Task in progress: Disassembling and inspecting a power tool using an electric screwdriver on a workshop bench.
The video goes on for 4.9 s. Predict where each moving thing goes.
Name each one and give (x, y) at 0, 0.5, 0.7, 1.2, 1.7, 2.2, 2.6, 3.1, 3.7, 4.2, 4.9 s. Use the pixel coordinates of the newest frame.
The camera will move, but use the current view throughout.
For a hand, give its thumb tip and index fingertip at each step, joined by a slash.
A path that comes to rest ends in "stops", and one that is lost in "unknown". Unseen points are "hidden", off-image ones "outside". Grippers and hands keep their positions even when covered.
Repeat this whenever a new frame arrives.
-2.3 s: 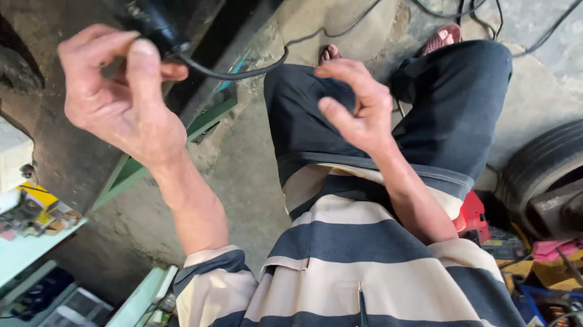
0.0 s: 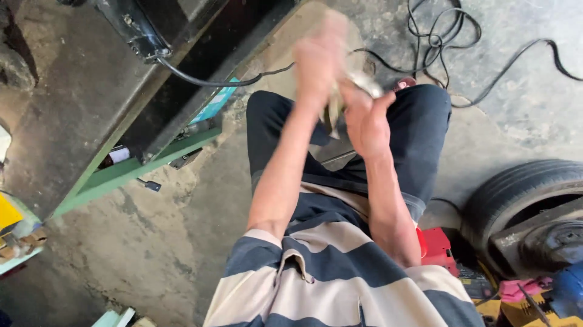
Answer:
pale beige wiping rag: (351, 84) (320, 92) (318, 76) (315, 30) outside hidden hidden hidden hidden hidden hidden
black and yellow electric screwdriver: hidden hidden hidden hidden hidden hidden (162, 191) outside hidden hidden outside
left hand: (331, 18)/(328, 59) (392, 99)/(373, 89) unknown
right hand: (376, 106)/(343, 115) (385, 84)/(345, 64) (399, 100)/(362, 96) (403, 98)/(357, 87) (376, 98)/(348, 85) (331, 98)/(317, 90) (345, 91)/(327, 82) outside outside outside outside

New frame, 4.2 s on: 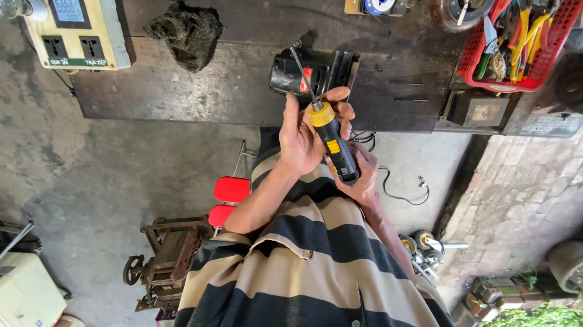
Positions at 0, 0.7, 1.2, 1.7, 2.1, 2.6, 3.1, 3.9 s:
black and yellow electric screwdriver: (335, 149) (319, 145) (325, 141) (337, 151) (335, 151) (335, 150) (329, 149) (357, 127)
left hand: (287, 100)/(346, 90) (276, 98)/(321, 98) (303, 106)/(326, 92) (320, 110)/(337, 106) (304, 111)/(338, 100) (307, 108)/(332, 103) (300, 110)/(326, 104) (259, 82)/(257, 69)
right hand: (330, 156)/(340, 158) (315, 157)/(325, 156) (315, 161)/(335, 154) (331, 171)/(348, 159) (329, 170)/(344, 156) (327, 170)/(344, 155) (321, 169)/(335, 156) (358, 159)/(370, 132)

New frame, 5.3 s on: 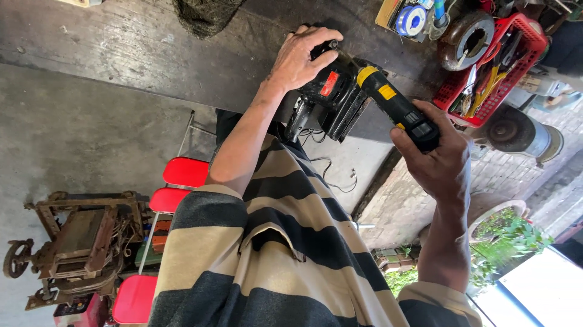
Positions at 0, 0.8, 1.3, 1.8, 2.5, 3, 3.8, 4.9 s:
black and yellow electric screwdriver: (394, 103) (390, 99) (389, 101) (393, 69) (379, 50) (377, 51) (380, 58) (369, 143)
left hand: (335, 54)/(341, 40) (335, 54)/(335, 39) (336, 54)/(336, 39) (336, 53)/(337, 37) (337, 55)/(335, 37) (337, 55)/(336, 37) (333, 55)/(330, 31) (320, 110)/(306, 98)
right hand: (395, 132)/(414, 106) (392, 130)/(411, 104) (393, 131)/(411, 104) (394, 84)/(408, 62) (373, 61)/(415, 43) (367, 82)/(394, 28) (378, 76)/(406, 40) (380, 163)/(390, 136)

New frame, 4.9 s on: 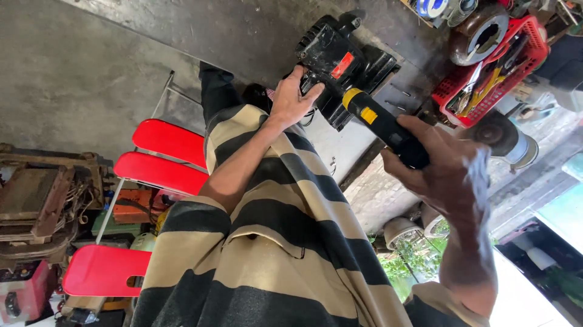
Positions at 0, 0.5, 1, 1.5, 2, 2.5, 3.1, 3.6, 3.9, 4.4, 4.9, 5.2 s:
black and yellow electric screwdriver: (381, 124) (372, 133) (364, 135) (352, 118) (355, 116) (355, 116) (424, 132) (426, 125) (423, 121) (407, 140) stops
left hand: (322, 85)/(307, 70) (322, 86)/(308, 68) (322, 86)/(311, 72) (323, 86)/(313, 79) (324, 87)/(314, 77) (324, 87)/(315, 74) (329, 92)/(305, 76) (335, 86)/(315, 73) stops
right hand: (389, 147)/(406, 118) (377, 158)/(391, 134) (371, 158)/(381, 134) (353, 138)/(371, 114) (358, 141)/(374, 113) (359, 131)/(375, 107) (424, 160)/(447, 133) (426, 149)/(446, 128) (427, 144)/(443, 123) (414, 161)/(429, 138) (406, 164)/(416, 145) (406, 165)/(421, 144)

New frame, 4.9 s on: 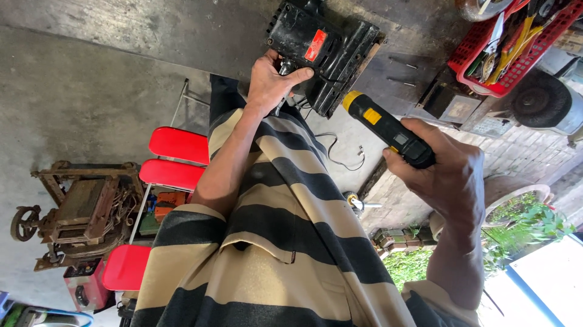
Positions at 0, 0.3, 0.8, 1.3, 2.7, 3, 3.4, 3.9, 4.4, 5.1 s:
black corded power sander with red label: (319, 46) (319, 46) (318, 45) (317, 47) (318, 47) (318, 46) (319, 47) (317, 51) (297, 66) (282, 78)
black and yellow electric screwdriver: (384, 126) (390, 125) (399, 123) (395, 126) (346, 109) (343, 99) (342, 101) (343, 102) (350, 118) (373, 160)
left hand: (313, 72)/(292, 65) (313, 72)/(291, 65) (312, 71)/(290, 65) (312, 72)/(292, 65) (312, 70)/(296, 70) (312, 69)/(295, 69) (312, 70)/(297, 68) (311, 73)/(295, 74) (294, 91)/(287, 94) (286, 100)/(284, 113)
right hand: (393, 150)/(402, 127) (396, 150)/(410, 125) (405, 148)/(419, 124) (400, 150)/(415, 126) (334, 150)/(363, 101) (333, 142)/(362, 97) (338, 132)/(362, 102) (345, 129)/(359, 100) (347, 162)/(362, 124) (380, 201)/(402, 171)

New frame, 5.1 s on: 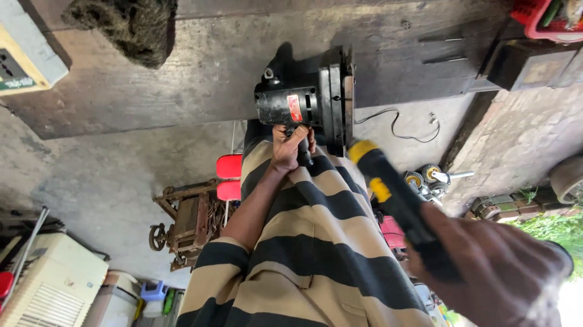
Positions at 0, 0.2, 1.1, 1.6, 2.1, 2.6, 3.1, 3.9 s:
black corded power sander with red label: (301, 104) (295, 103) (285, 93) (289, 91) (293, 87) (297, 82) (292, 82) (294, 77)
black and yellow electric screwdriver: (394, 198) (407, 189) (411, 164) (417, 159) (369, 146) (316, 134) (308, 124) (318, 117)
left hand: (309, 125)/(311, 137) (305, 121)/(305, 136) (297, 114)/(301, 124) (298, 115)/(299, 130) (298, 112)/(297, 131) (303, 109)/(305, 119) (300, 108)/(281, 130) (299, 105)/(289, 117)
right hand: (411, 241)/(428, 213) (420, 232)/(445, 205) (429, 207)/(454, 169) (430, 217)/(460, 159) (382, 182)/(399, 142) (325, 183)/(333, 125) (315, 178)/(332, 111) (327, 165)/(341, 98)

